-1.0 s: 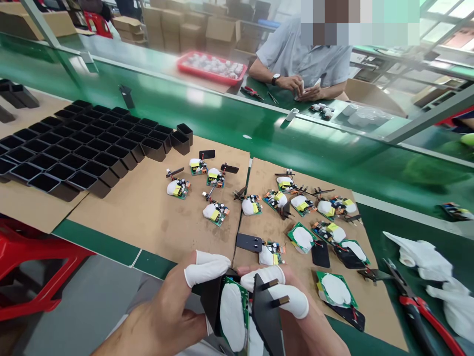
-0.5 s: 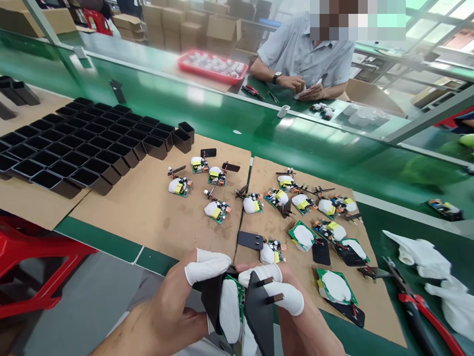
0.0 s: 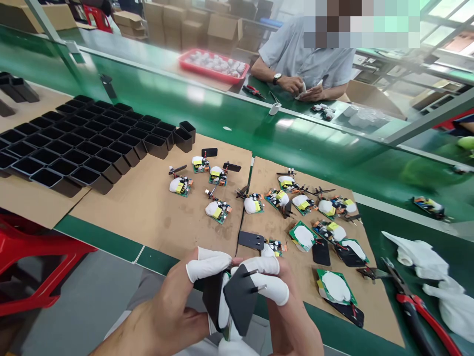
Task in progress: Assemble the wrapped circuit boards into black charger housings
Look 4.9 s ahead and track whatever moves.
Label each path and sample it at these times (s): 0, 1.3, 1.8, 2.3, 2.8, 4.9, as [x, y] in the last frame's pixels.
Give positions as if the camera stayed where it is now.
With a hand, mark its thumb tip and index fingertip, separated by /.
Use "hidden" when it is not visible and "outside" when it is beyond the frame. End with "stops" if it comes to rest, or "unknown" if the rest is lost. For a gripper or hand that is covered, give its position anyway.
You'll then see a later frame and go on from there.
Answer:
black charger housing: hidden [186, 320] [216, 337] [233, 308] [212, 287] [193, 272]
wrapped circuit board with black plug cap: [226, 303] [200, 338] [242, 313] [230, 260] [212, 245] [180, 239]
right hand: [222, 330]/[237, 283] outside/[212, 348] [239, 337]/[250, 307] [244, 306]/[230, 285] [227, 276]/[221, 272] [241, 302]/[224, 298]

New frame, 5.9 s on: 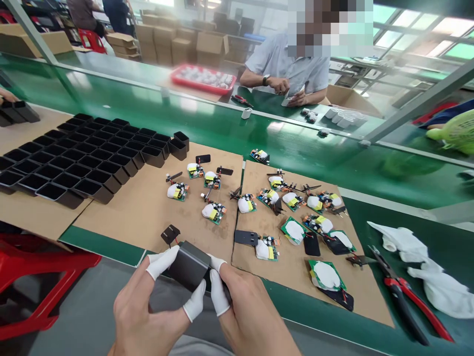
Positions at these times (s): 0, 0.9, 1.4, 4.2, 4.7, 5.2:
black charger housing: [190, 267] [184, 267] [175, 254] hidden hidden [222, 293]
wrapped circuit board with black plug cap: [171, 235] [166, 237] [178, 228] hidden hidden [234, 287]
black tweezers: [226, 292] [222, 293] [229, 267] hidden [238, 243] [238, 243]
left hand: [187, 273]/[173, 252] [186, 272]/[172, 252] [174, 256]/[168, 237] unknown
right hand: [221, 285]/[217, 302] [209, 284]/[208, 298] [225, 260]/[212, 245] unknown

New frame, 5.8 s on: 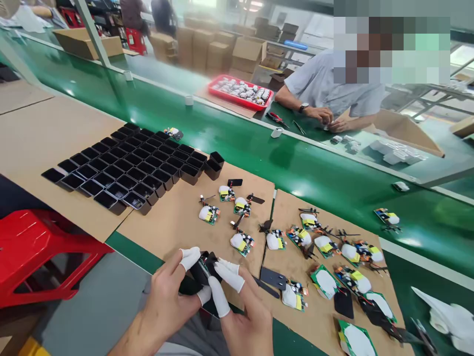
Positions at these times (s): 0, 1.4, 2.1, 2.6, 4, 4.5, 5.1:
black charger housing: [201, 277] [202, 265] [210, 253] [213, 254] [238, 268] [223, 272] [232, 321]
wrapped circuit board with black plug cap: [207, 268] [207, 258] [212, 250] [216, 251] hidden [240, 271] [242, 322]
left hand: [198, 272]/[202, 256] [197, 267]/[199, 253] [179, 245]/[178, 242] [179, 245]/[178, 240] [182, 250]/[181, 246] [199, 284]/[193, 248] [225, 339]/[223, 273]
right hand: [217, 279]/[212, 266] [213, 277]/[207, 277] [215, 266]/[206, 255] [214, 269]/[208, 255] [252, 274]/[239, 257] [223, 279]/[243, 268] [236, 284]/[249, 294]

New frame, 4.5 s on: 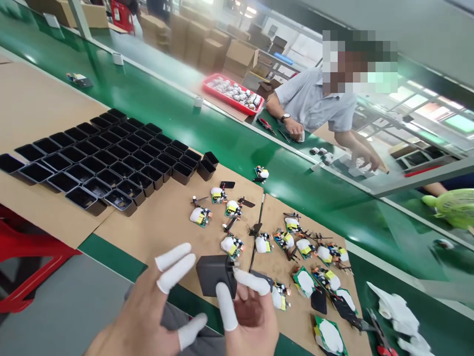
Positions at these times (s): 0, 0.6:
black charger housing: [216, 276] [227, 328]
wrapped circuit board with black plug cap: [233, 274] [237, 328]
left hand: [192, 290]/[188, 253] [216, 344]/[216, 277]
right hand: [216, 283]/[235, 270] [235, 292]/[245, 299]

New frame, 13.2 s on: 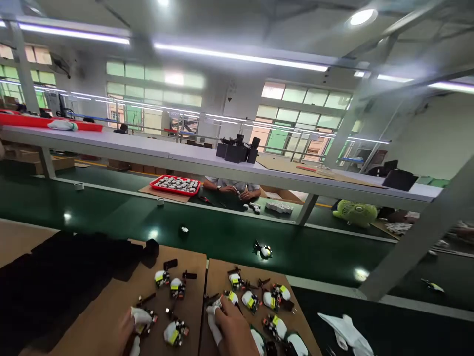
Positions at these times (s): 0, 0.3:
left hand: [149, 315]/[147, 299] [140, 337]/[149, 328]
right hand: [208, 321]/[211, 316] outside

